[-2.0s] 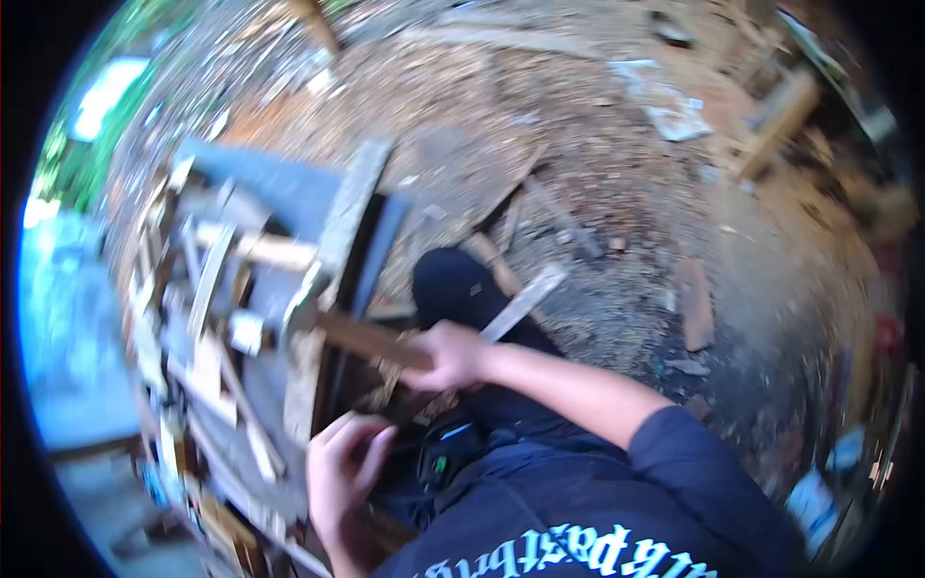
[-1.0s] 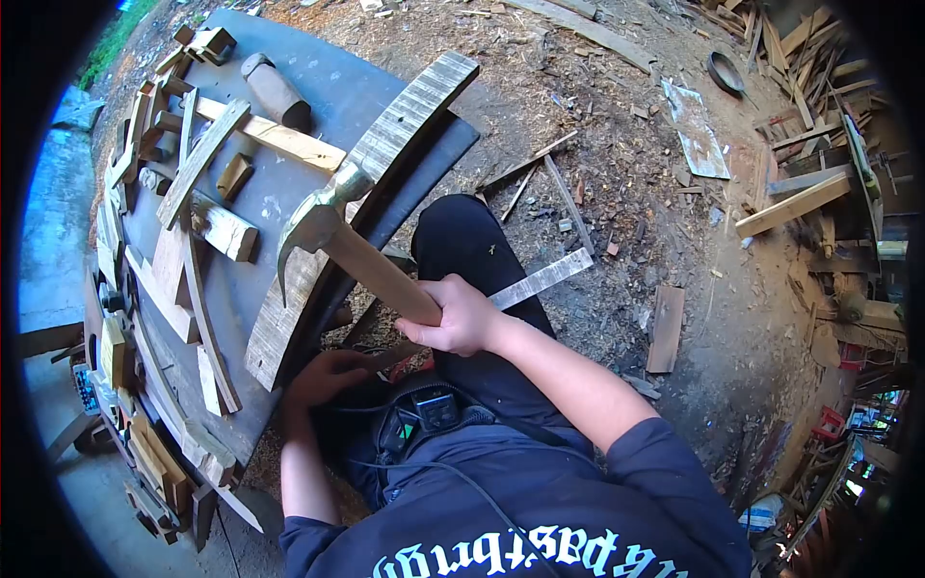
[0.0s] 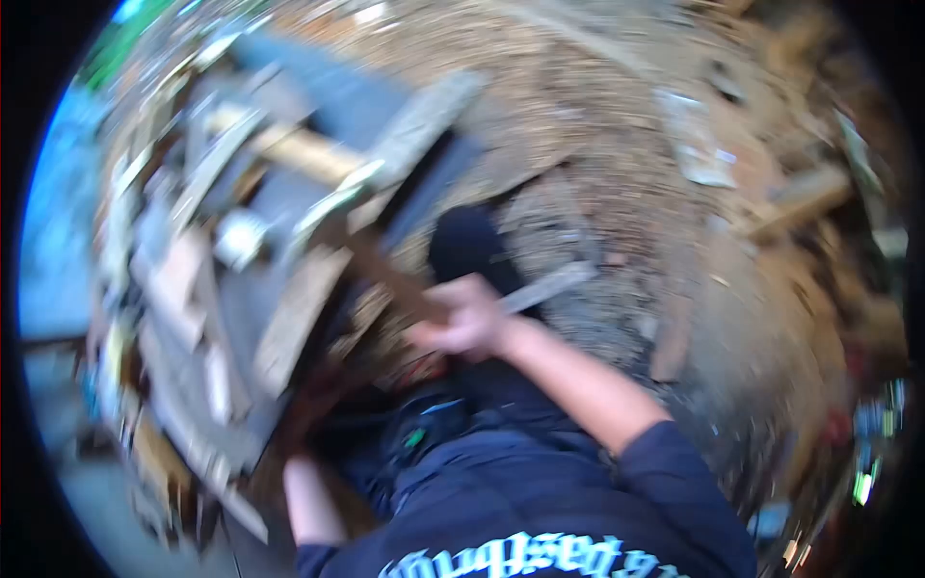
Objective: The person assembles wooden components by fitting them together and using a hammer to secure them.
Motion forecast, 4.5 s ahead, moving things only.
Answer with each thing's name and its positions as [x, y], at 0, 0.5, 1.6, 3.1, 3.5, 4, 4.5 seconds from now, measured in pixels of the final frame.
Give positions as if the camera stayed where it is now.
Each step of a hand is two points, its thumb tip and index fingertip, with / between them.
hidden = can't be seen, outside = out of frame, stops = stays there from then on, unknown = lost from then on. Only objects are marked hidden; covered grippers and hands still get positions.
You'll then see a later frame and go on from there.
long grey saw-marked wooden strip: [513, 303] [548, 297] [551, 306] [574, 315] stops
left hand: [335, 395]/[330, 367] [443, 280]/[438, 262] [417, 271]/[416, 263] [510, 272]/[495, 262] [516, 271]/[501, 260] stops
right hand: [412, 337]/[427, 327] [421, 326]/[424, 299] [438, 348]/[448, 332] [465, 355]/[474, 349] stops

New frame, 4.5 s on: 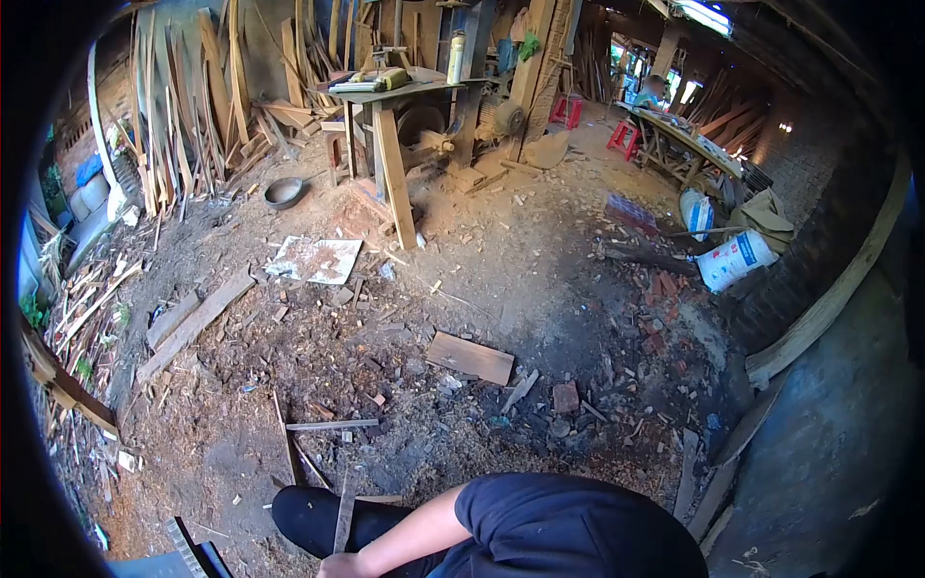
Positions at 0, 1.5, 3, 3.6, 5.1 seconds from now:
long grey saw-marked wooden strip: [344, 523] [342, 527] outside outside hidden

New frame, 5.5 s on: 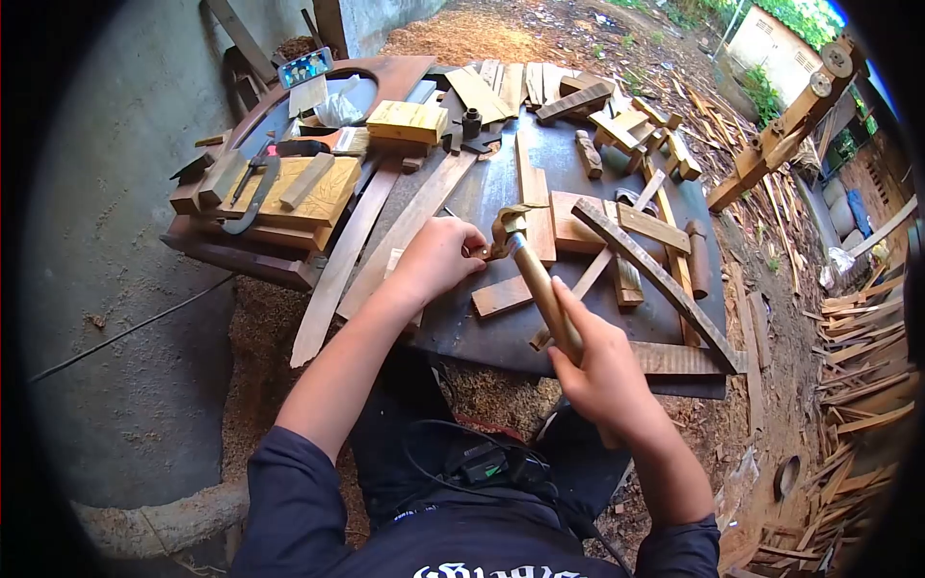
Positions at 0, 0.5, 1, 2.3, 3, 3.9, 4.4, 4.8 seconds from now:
claw hammer with wooden handle: [542, 289] [541, 277] [539, 274] [545, 264] [536, 274] [600, 252] [663, 419] [687, 443]
small reddish-brown wood block: [480, 254] [487, 253] [486, 253] [486, 254] [488, 253] [488, 253] [518, 292] [602, 367]
left hand: [481, 264]/[481, 244] [483, 263]/[481, 244] [484, 264]/[481, 244] [483, 268]/[475, 248] [483, 266]/[476, 250] [483, 267]/[477, 250] [527, 312]/[542, 267] [606, 382]/[619, 339]
right hand: [560, 350]/[560, 281] [562, 341]/[560, 267] [566, 335]/[560, 266] [569, 329]/[566, 260] [567, 331]/[565, 266] [602, 336]/[627, 262] [627, 427]/[640, 402] [660, 456]/[658, 453]

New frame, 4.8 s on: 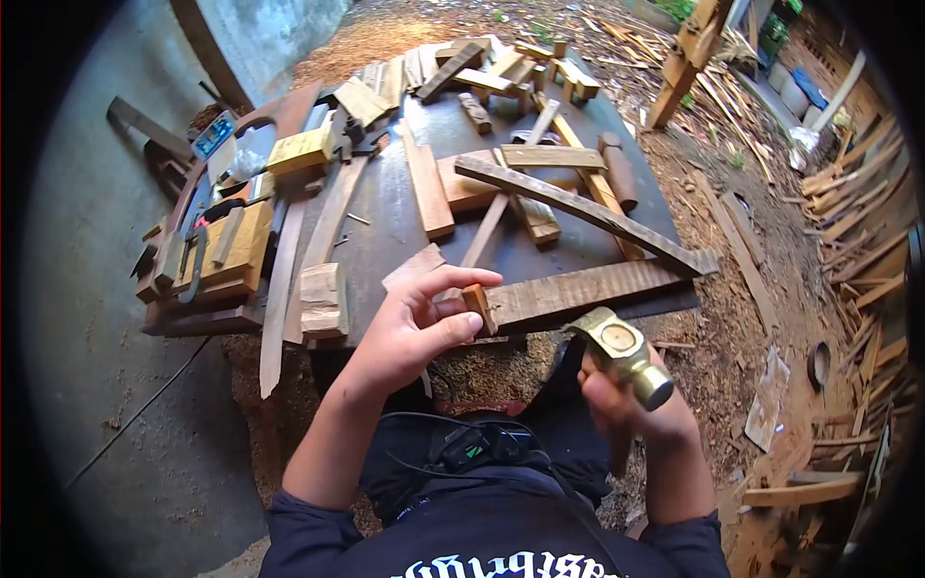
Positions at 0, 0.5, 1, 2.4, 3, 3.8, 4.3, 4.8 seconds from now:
claw hammer with wooden handle: [619, 368] [632, 334] [587, 364] [643, 369] [649, 358] [632, 363] [654, 314] [617, 260]
small reddish-brown wood block: [478, 309] [552, 321] [547, 312] hidden hidden hidden [610, 292] [547, 283]
left hand: [481, 324]/[495, 276] [546, 347]/[562, 297] [549, 332]/[555, 303] [602, 328]/[624, 319] [619, 319]/[642, 313] [620, 333]/[647, 321] [593, 309]/[605, 287] [546, 297]/[542, 266]
right hand: [582, 391]/[589, 387] [617, 329]/[601, 360] [560, 375]/[572, 356] [612, 360]/[615, 349] [619, 348]/[622, 345] [619, 360]/[618, 352] [654, 329]/[661, 328] [661, 286]/[665, 256]

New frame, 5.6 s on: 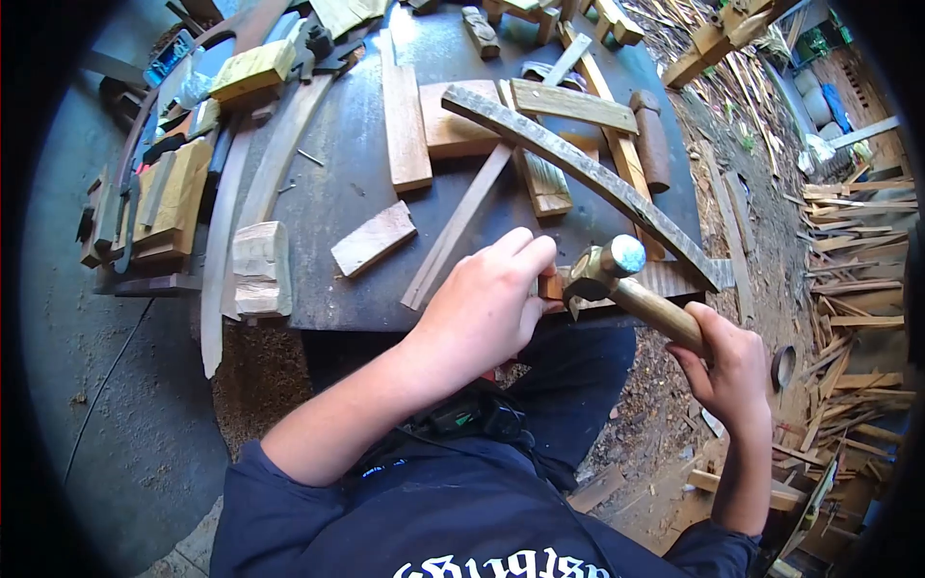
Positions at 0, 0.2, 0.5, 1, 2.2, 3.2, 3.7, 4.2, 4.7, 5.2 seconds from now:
claw hammer with wooden handle: [646, 303] [637, 311] [626, 319] [631, 298] [661, 287] [642, 328] [615, 353] [625, 404] [643, 421] [643, 409]
long grey saw-marked wooden strip: [593, 173] [593, 173] [593, 173] [593, 173] [593, 173] [593, 173] [593, 173] [593, 173] [593, 173] [589, 204]
small reddish-brown wood block: [551, 286] [541, 298] hidden hidden [544, 237] stops
left hand: [537, 300]/[533, 277] [545, 319]/[534, 285] [531, 310]/[547, 260] [551, 311]/[559, 259] [590, 314]/[600, 292] [326, 188]/[325, 170] [471, 236]/[481, 210] [611, 336]/[609, 314] [579, 114]/[577, 65] [483, 146]/[510, 116]
right hand: [673, 346]/[688, 312] [682, 341]/[693, 306] [688, 328]/[699, 304] [682, 304]/[702, 282] [654, 340]/[649, 341] [624, 369]/[619, 376] [594, 389]/[602, 392] [611, 430]/[616, 429] [626, 445]/[619, 451] [623, 433]/[620, 440]

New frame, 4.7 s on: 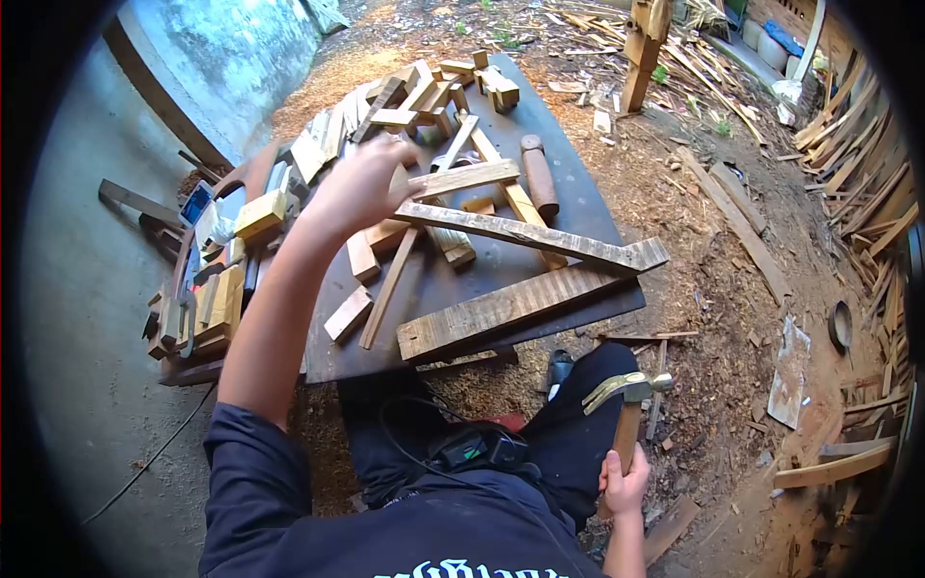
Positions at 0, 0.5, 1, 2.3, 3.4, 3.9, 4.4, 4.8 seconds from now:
claw hammer with wooden handle: [627, 423] [617, 410] [603, 398] [594, 395] [619, 396] [609, 387] [595, 382] [570, 367]
long grey saw-marked wooden strip: [528, 234] [501, 247] [332, 235] [326, 244] stops
wooden frame of two slats and a crosspiece: [462, 179] [462, 179] [462, 179] [460, 182] [502, 146] [548, 241] stops
left hand: [422, 191]/[417, 158] [359, 236]/[357, 216] [277, 342]/[259, 330] [378, 301]/[382, 304] [383, 369]/[373, 311] [440, 394]/[453, 351] [450, 382]/[462, 341] [454, 385]/[466, 341]
right hand: [612, 451]/[613, 460] [599, 437]/[605, 447] [587, 425]/[592, 436] [580, 419]/[587, 432] [584, 424]/[594, 418] [585, 426]/[584, 390] [599, 416]/[589, 379] [568, 392]/[554, 373]

